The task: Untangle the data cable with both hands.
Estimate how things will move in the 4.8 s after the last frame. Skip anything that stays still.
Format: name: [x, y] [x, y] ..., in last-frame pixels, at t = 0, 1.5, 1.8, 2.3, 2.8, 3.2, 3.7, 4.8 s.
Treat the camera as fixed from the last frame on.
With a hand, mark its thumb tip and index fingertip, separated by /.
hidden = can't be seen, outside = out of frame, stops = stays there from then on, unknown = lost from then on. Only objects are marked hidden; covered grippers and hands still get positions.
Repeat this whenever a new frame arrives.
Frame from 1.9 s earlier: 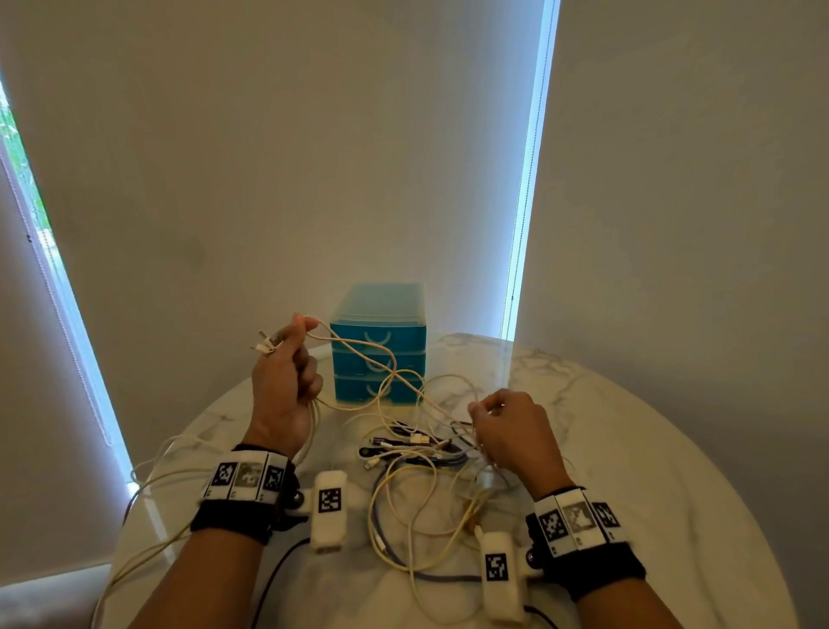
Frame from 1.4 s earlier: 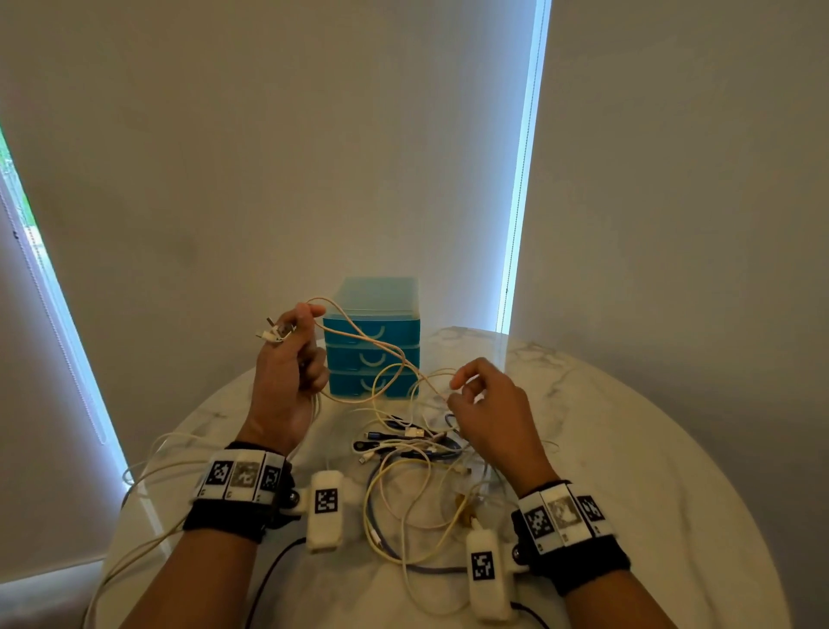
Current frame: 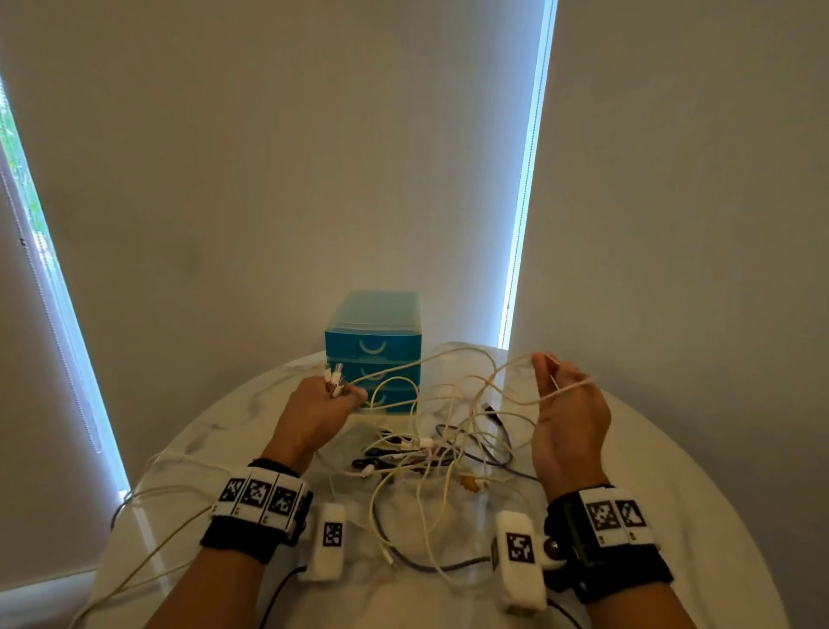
tangled bunch of mostly white data cables: [434, 412] [400, 426] [396, 431] [402, 426] [403, 425] [395, 425] stops
left hand: [367, 392]/[363, 404] [372, 357]/[375, 356] [368, 350]/[367, 353] [320, 334]/[323, 335] [328, 332]/[331, 334] [289, 326]/[294, 333] [314, 325]/[328, 333] [355, 334]/[365, 360]
right hand: [560, 365]/[553, 361] [445, 394]/[452, 393] [422, 418]/[431, 409] [479, 425]/[470, 423] [448, 409]/[455, 404] [458, 430]/[452, 428] [445, 425]/[453, 435] [442, 388]/[438, 371]

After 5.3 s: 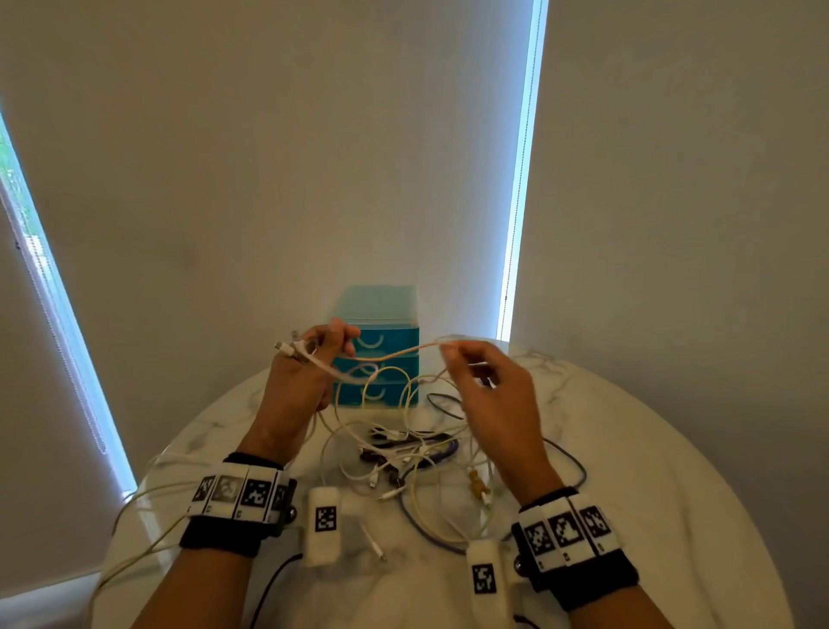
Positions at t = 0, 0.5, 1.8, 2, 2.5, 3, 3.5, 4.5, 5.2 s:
tangled bunch of mostly white data cables: [404, 418] [412, 418] [392, 431] [395, 433] [391, 445] [389, 445] [400, 436] [406, 426] [406, 419]
left hand: [333, 325]/[355, 339] [331, 331]/[349, 340] [314, 326]/[299, 364] [370, 365]/[346, 358] [400, 407]/[409, 381] [385, 385]/[371, 384] [385, 385]/[368, 387] [355, 334]/[360, 338] [292, 323]/[299, 326]
right hand: [453, 350]/[450, 351] [538, 332]/[533, 347] [432, 362]/[414, 375] [413, 375]/[406, 370] [386, 383]/[393, 364] [388, 370]/[384, 363] [469, 340]/[461, 325] [453, 385]/[442, 377] [454, 409]/[456, 378]

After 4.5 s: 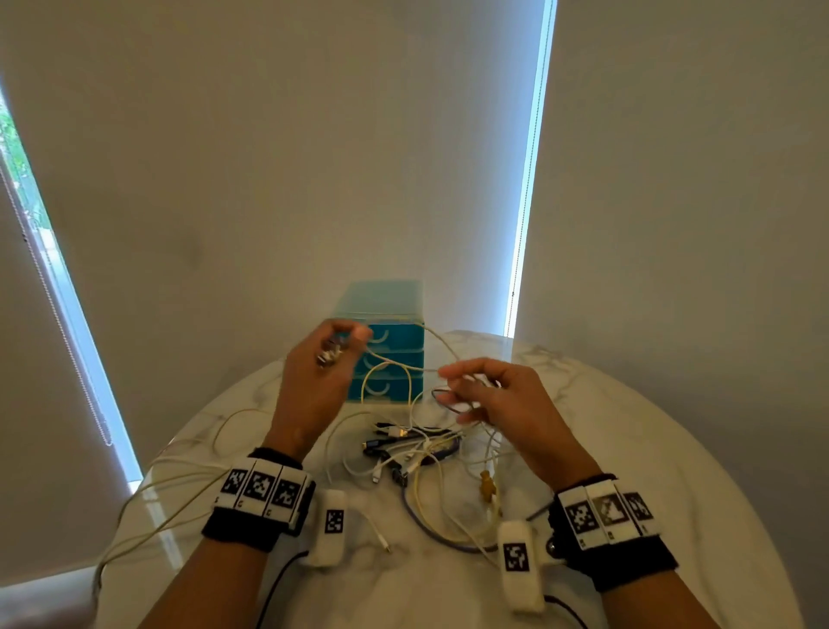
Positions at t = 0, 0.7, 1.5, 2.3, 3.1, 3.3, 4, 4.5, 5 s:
tangled bunch of mostly white data cables: [409, 421] [410, 415] [418, 428] [437, 410] [417, 390] [422, 399] [405, 411] [404, 408] [423, 407]
left hand: [359, 329]/[364, 333] [296, 317]/[303, 320] [432, 389]/[430, 408] [420, 370]/[427, 366] [398, 400]/[394, 390] [408, 391]/[392, 360] [382, 327]/[385, 334] [384, 337]/[383, 348] [410, 355]/[407, 373]
right hand: [458, 381]/[447, 373] [459, 405]/[461, 375] [440, 370]/[456, 342] [500, 333]/[504, 321] [624, 309]/[633, 303] [597, 312]/[605, 307] [451, 377]/[452, 367] [499, 342]/[490, 341] [526, 329]/[510, 328]

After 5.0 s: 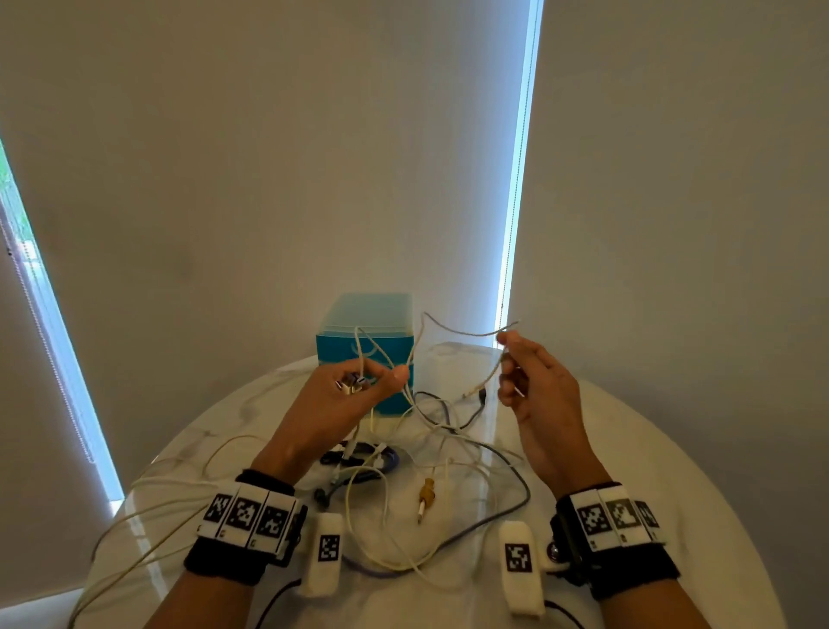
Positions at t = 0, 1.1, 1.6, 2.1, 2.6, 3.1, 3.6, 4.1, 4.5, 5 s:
tangled bunch of mostly white data cables: [412, 421] [369, 437] [385, 429] [391, 445] [398, 449] [398, 446] [387, 441] [360, 438] [364, 448] [385, 459]
left hand: [398, 369]/[396, 387] [350, 336]/[365, 357] [361, 342]/[383, 384] [405, 380]/[394, 394] [421, 413]/[409, 413] [376, 355]/[376, 358] [255, 321]/[277, 357] [252, 320]/[277, 361] [315, 328]/[315, 372] [403, 402]/[399, 409]
right hand: [513, 342]/[498, 341] [368, 410]/[386, 409] [456, 382]/[458, 381] [427, 373]/[427, 391] [423, 377]/[429, 420] [483, 362]/[480, 379] [556, 390]/[528, 390] [371, 244]/[367, 244] [420, 334]/[403, 338] [395, 392]/[391, 381]

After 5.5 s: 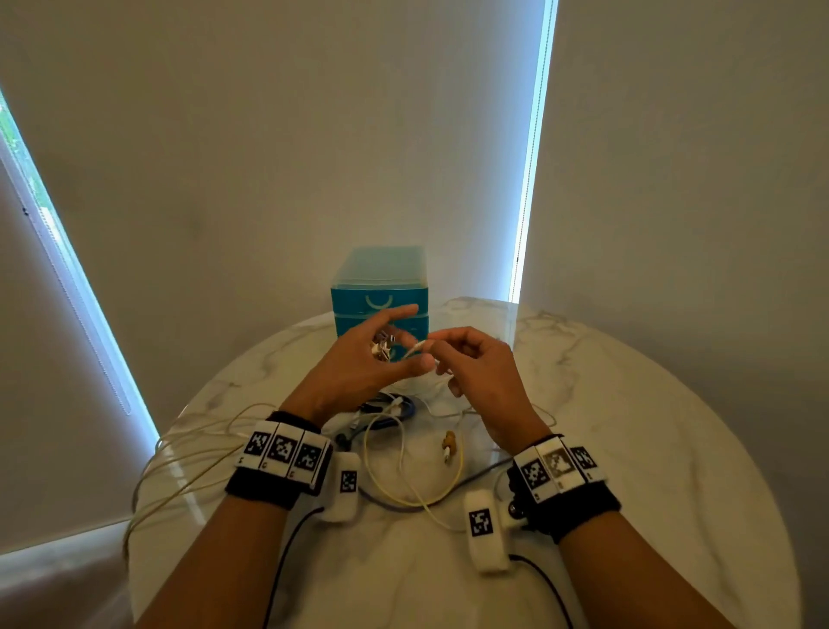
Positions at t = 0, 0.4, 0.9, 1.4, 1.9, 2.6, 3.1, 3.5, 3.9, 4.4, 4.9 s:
tangled bunch of mostly white data cables: [409, 402] [397, 399] [383, 390] [337, 363] [293, 344] [363, 380] [425, 378] [414, 371] [398, 370] [414, 369] [441, 380]
left hand: [430, 354]/[416, 306] [343, 279]/[418, 329] [391, 274]/[381, 319] [425, 271]/[375, 309] [334, 217]/[277, 268] [334, 309]/[291, 340] [429, 305]/[436, 341] [392, 294]/[402, 296] [377, 279]/[385, 284] [373, 299]/[386, 296] [450, 388]/[444, 390]
right hand: [432, 342]/[432, 338] [413, 357]/[411, 350] [414, 354]/[408, 352] [290, 346]/[298, 363] [216, 275]/[227, 279] [382, 429]/[395, 405] [456, 338]/[461, 349] [413, 401]/[432, 420] [454, 380]/[430, 408] [501, 343]/[497, 341] [473, 301]/[437, 332]

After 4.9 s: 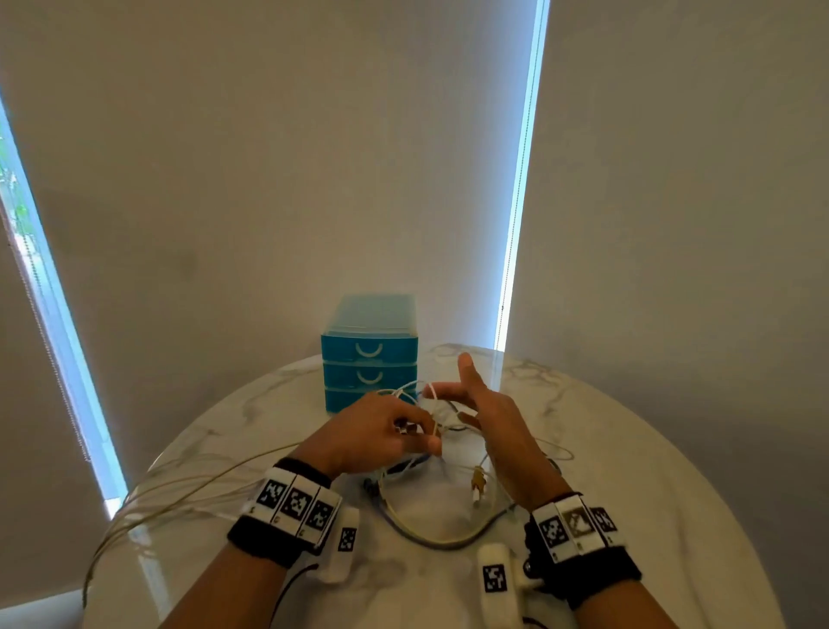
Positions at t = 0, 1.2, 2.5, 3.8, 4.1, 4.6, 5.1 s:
tangled bunch of mostly white data cables: [430, 434] [390, 417] [399, 433] [409, 411] [387, 398] [385, 410] [404, 415]
left hand: [440, 442]/[433, 445] [321, 328]/[384, 371] [274, 318]/[300, 356] [401, 345]/[407, 372] [320, 312]/[342, 329] [319, 317]/[340, 330] [345, 331]/[361, 346]
right hand: [463, 356]/[427, 385] [381, 424]/[374, 457] [473, 383]/[466, 378] [435, 417]/[442, 399] [486, 424]/[484, 426] [416, 417]/[413, 445] [510, 356]/[492, 364]

